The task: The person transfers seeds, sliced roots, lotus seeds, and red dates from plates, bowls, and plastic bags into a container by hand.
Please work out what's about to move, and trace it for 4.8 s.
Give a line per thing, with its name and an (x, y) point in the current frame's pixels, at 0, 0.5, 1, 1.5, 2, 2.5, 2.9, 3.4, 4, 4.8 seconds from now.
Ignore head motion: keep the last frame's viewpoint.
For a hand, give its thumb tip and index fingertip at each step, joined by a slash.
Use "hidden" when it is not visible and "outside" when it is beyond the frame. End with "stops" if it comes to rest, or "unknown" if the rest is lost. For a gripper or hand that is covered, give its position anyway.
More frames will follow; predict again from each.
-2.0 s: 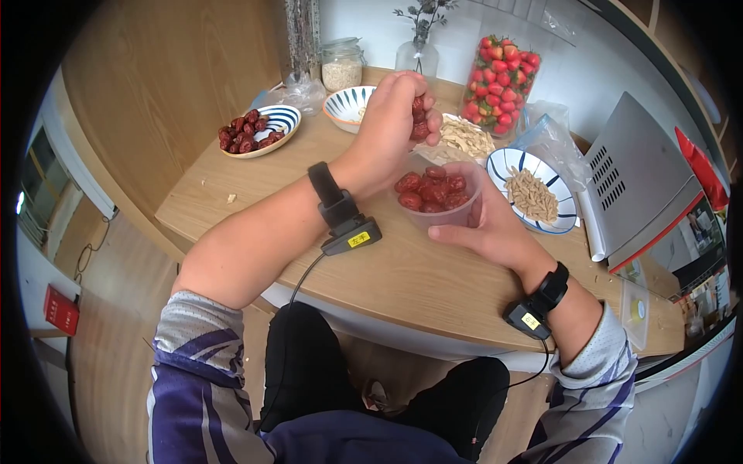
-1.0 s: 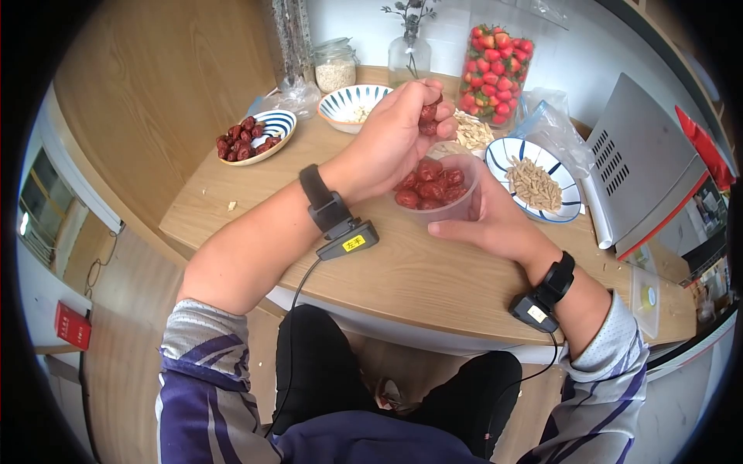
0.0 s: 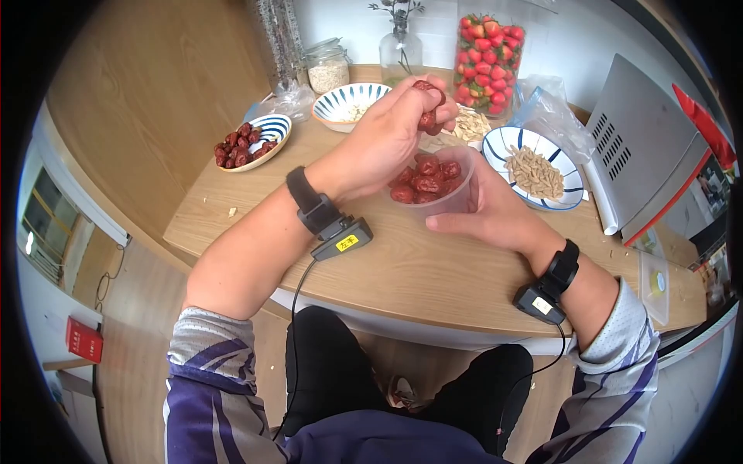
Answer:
clear round plastic container: (432, 187) (433, 186) (436, 184) (435, 179) (433, 173) (420, 194) (424, 198) (433, 193) (462, 152) (590, 106)
clear zip bag with blue seal: (550, 121) (550, 121) (550, 121) (550, 121) (550, 121) (550, 121) (550, 121) (550, 121) (550, 121) (511, 32)
portion of red dates: (425, 180) (426, 179) (430, 178) (430, 166) (432, 160) (417, 183) (419, 192) (425, 187) (447, 142) (573, 79)
left hand: (434, 94)/(448, 93) (435, 96)/(450, 96) (443, 111)/(456, 108) (415, 74)/(431, 75) (356, 99)/(343, 78) (365, 106)/(352, 88) (377, 102)/(367, 86) (319, 91)/(314, 75) (446, 104)/(452, 81) outside
right hand: (427, 222)/(434, 161) (427, 223)/(436, 159) (428, 220)/(434, 159) (432, 215)/(437, 150) (435, 214)/(438, 150) (425, 229)/(425, 166) (429, 242)/(435, 175) (432, 237)/(445, 161) (448, 190)/(472, 114) (559, 106)/(592, 86)

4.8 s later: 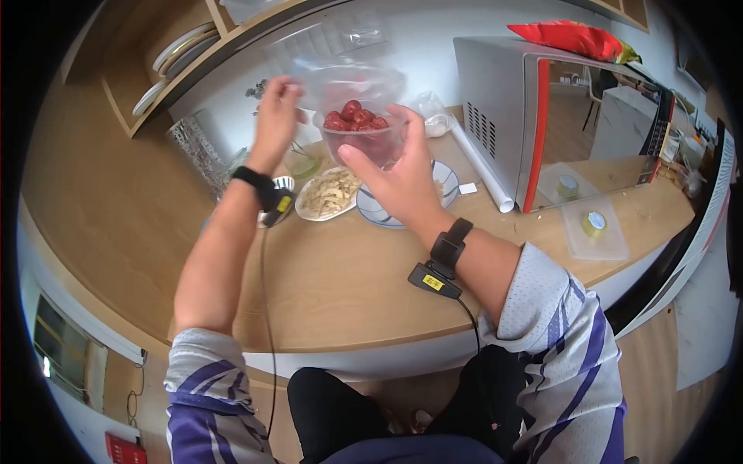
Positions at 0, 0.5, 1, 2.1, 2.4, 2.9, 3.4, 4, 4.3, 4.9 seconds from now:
clear round plastic container: (360, 137) (338, 165) (338, 178) (343, 154) (341, 151) (360, 133) (341, 257) (337, 245) stops
clear zip bag with blue seal: (348, 88) (270, 213) (289, 231) (342, 223) (341, 215) (310, 207) (268, 193) (263, 198) (287, 176) (335, 146)
portion of red dates: (354, 119) (325, 153) (315, 178) (314, 190) (298, 249) (280, 250) (258, 237) (257, 235) (281, 205) (340, 171)
left hand: (294, 87)/(298, 83) (249, 207)/(253, 203) (263, 212)/(274, 208) (277, 210)/(289, 209) (271, 205)/(284, 201) (236, 184)/(247, 180) (192, 185)/(203, 175) (172, 201)/(178, 185) (184, 196)/(189, 182) (259, 196)/(260, 191)
right hand: (340, 154)/(388, 105) (325, 186)/(346, 133) (323, 197)/(331, 148) (315, 191)/(321, 138) (310, 183)/(323, 127) (347, 163)/(344, 114) (354, 289)/(323, 236) (292, 253)/(281, 206) (307, 183)/(306, 170) (349, 125)/(348, 128)

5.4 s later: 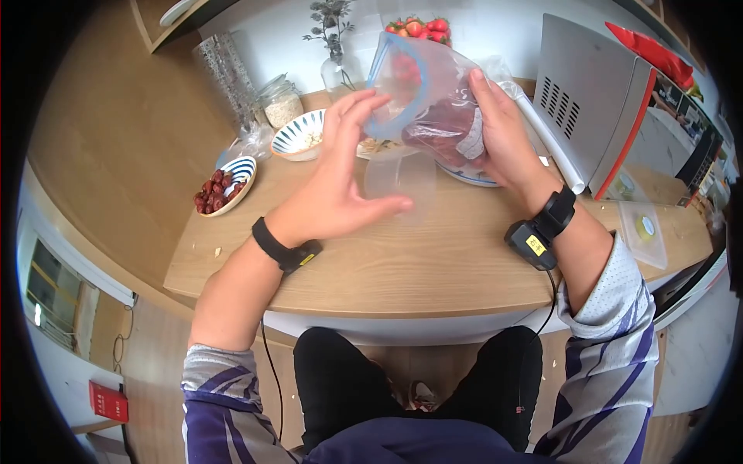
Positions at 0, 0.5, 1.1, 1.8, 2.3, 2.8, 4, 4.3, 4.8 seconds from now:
clear round plastic container: (401, 186) (401, 186) (401, 186) (401, 186) (401, 186) (401, 186) (417, 192) (428, 201) (427, 206)
clear zip bag with blue seal: (430, 99) (432, 99) (418, 114) (403, 115) (393, 116) (394, 92) (437, 132) stops
portion of red dates: (445, 130) (457, 128) (441, 145) (416, 143) (405, 136) (410, 115) (481, 127) (480, 139) (475, 141)
left hand: (406, 188)/(389, 99) (387, 173)/(356, 105) (366, 130)/(373, 115) (328, 103)/(335, 88) (265, 101)/(296, 108) (287, 117)/(306, 113) (410, 209)/(387, 114) (392, 184)/(400, 139) (398, 184)/(408, 144)
right hand: (477, 67)/(450, 80) (483, 66)/(460, 77) (463, 79)/(437, 95) (459, 100)/(432, 102) (473, 123)/(457, 99) (466, 99)/(441, 80) (475, 69)/(452, 77) (472, 76)/(453, 79) (458, 70)/(444, 76)

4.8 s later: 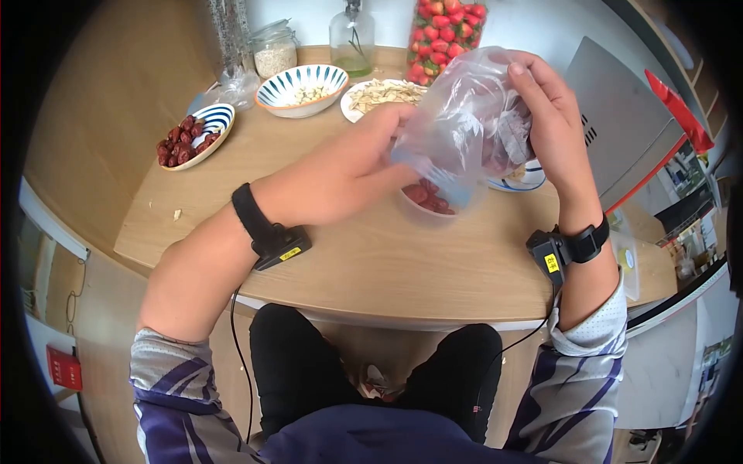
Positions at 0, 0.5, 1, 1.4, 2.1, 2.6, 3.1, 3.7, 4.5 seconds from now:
clear zip bag with blue seal: (467, 125) (442, 119) (443, 105) (454, 84) (510, 53) (511, 98) (504, 79) (499, 91) (480, 105)
portion of red dates: (502, 142) (442, 168) (423, 194) (423, 183) (431, 181) stops
left hand: (414, 169)/(432, 126) (415, 191)/(405, 104) (403, 186)/(393, 96) (398, 180)/(388, 91) (394, 182)/(434, 119) (419, 197)/(441, 176) (426, 165)/(443, 148) (418, 164)/(428, 134) (428, 228)/(440, 115)
right hand: (511, 65)/(488, 64) (480, 37)/(462, 52) (483, 11)/(461, 25) outside/(475, 5) (572, 55)/(546, 47) (550, 89)/(565, 107) (526, 76)/(536, 69) (542, 103)/(554, 94) (552, 66)/(553, 32)

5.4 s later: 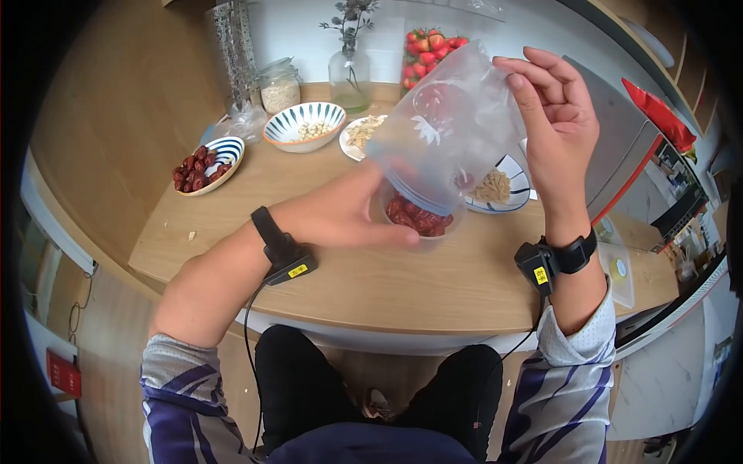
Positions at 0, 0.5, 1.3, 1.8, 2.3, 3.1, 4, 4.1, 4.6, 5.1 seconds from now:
clear zip bag with blue seal: (443, 130) (432, 141) (514, 107) (489, 131) stops
left hand: (417, 243)/(430, 174) (419, 234)/(447, 175) (401, 211)/(416, 197) (385, 163)/(392, 149) (265, 111)/(258, 100) (223, 133)/(213, 130) (272, 136)/(273, 121) (237, 148)/(237, 135) (404, 180)/(405, 155) (304, 143)/(303, 131)
right hand: (520, 77)/(530, 51) (491, 82)/(502, 58) (554, 104)/(553, 86) (454, 204)/(446, 179) (445, 218)/(433, 198) (415, 197)/(412, 179) (420, 220)/(411, 186) (422, 213)/(413, 183) (424, 172)/(421, 155) (443, 217)/(433, 197)

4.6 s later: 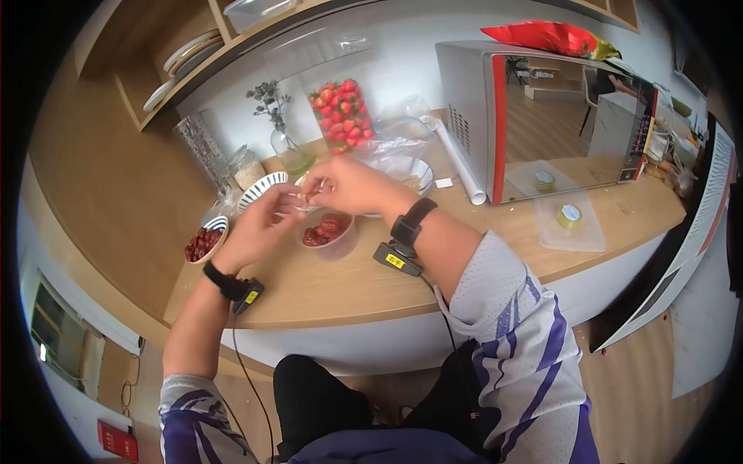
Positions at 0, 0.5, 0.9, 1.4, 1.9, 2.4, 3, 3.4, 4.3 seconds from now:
left hand: (300, 215)/(300, 198) (251, 210)/(249, 202) (239, 223)/(236, 207) (256, 223)/(253, 211) (232, 272)/(230, 260) (229, 227)/(222, 208) (243, 207)/(242, 196) (227, 220)/(218, 203) (218, 233)/(216, 226)
right hand: (313, 204)/(310, 194) (336, 231)/(330, 219) (319, 211)/(315, 200) (301, 234)/(295, 220) (308, 242)/(303, 234) (311, 203)/(307, 186) (323, 231)/(316, 219) (324, 233)/(325, 224) (331, 223)/(329, 214)

